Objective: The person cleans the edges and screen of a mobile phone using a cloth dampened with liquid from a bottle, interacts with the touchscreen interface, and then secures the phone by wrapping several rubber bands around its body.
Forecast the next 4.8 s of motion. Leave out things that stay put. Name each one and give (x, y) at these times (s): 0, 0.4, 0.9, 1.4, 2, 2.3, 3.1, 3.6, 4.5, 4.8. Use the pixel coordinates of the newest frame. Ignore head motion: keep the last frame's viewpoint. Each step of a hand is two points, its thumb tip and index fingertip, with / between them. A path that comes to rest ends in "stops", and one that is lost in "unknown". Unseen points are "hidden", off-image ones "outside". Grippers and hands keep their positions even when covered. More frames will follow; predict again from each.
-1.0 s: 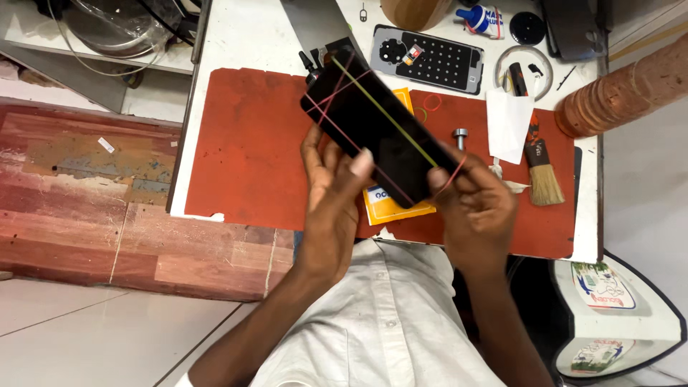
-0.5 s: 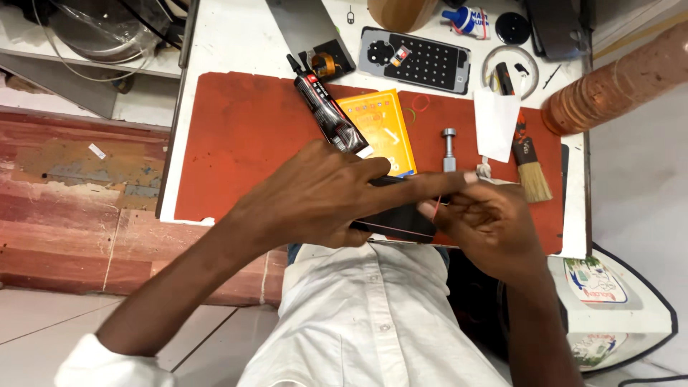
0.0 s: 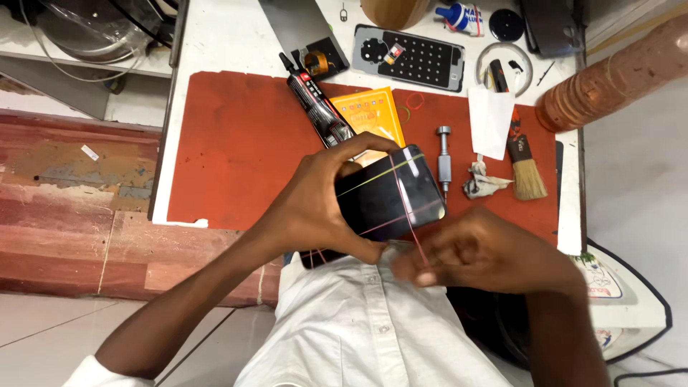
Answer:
black smartphone: (368, 204) (385, 200) (409, 206) (379, 221) (360, 204) (357, 203) (344, 203) (322, 195) (304, 180) (371, 203)
pink rubber band: (412, 226) (477, 195) (469, 197) (422, 210) (395, 172) (393, 170) (378, 171) (339, 142) (311, 135) (400, 168)
pink rubber band: (415, 101) (415, 101) (415, 101) (415, 101) (415, 101) (415, 101) (415, 101) (414, 93) (503, 151) (544, 196)
left hand: (379, 250)/(402, 157) (402, 232)/(401, 151) (415, 235)/(424, 162) (378, 259)/(407, 170) (387, 240)/(371, 148) (379, 241)/(362, 146) (369, 234)/(352, 139) (339, 209)/(351, 140) (304, 196)/(354, 134) (383, 245)/(399, 137)
right hand: (437, 274)/(417, 262) (643, 299)/(600, 213) (426, 215)/(462, 120) (439, 234)/(426, 205) (419, 190)/(421, 153) (421, 190)/(421, 157) (436, 134)/(429, 116) (420, 99)/(417, 94) (598, 180)/(573, 152) (561, 217)/(517, 141)

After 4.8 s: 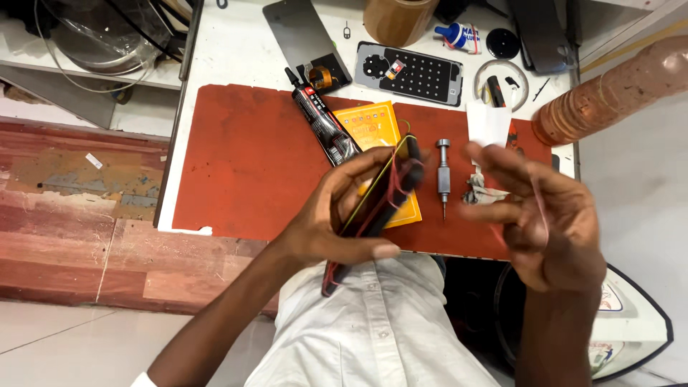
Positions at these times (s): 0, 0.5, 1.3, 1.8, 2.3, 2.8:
black smartphone: (372, 211) (380, 237) (376, 205) (370, 168) (400, 176) (434, 219)
pink rubber band: (400, 177) (409, 175) (422, 171) (372, 112) (421, 136) (479, 214)
pink rubber band: (540, 204) (423, 222) (420, 232) (446, 221) (458, 221) (475, 209)
left hand: (385, 251)/(400, 147) (376, 275)/(444, 181) (368, 259)/(372, 176) (403, 208)/(359, 145) (422, 230)/(375, 146) (407, 237)/(435, 182)
right hand: (555, 225)/(513, 151) (412, 246)/(410, 186) (476, 295)/(442, 284) (537, 238)/(609, 159) (501, 247)/(636, 164) (432, 241)/(482, 142)

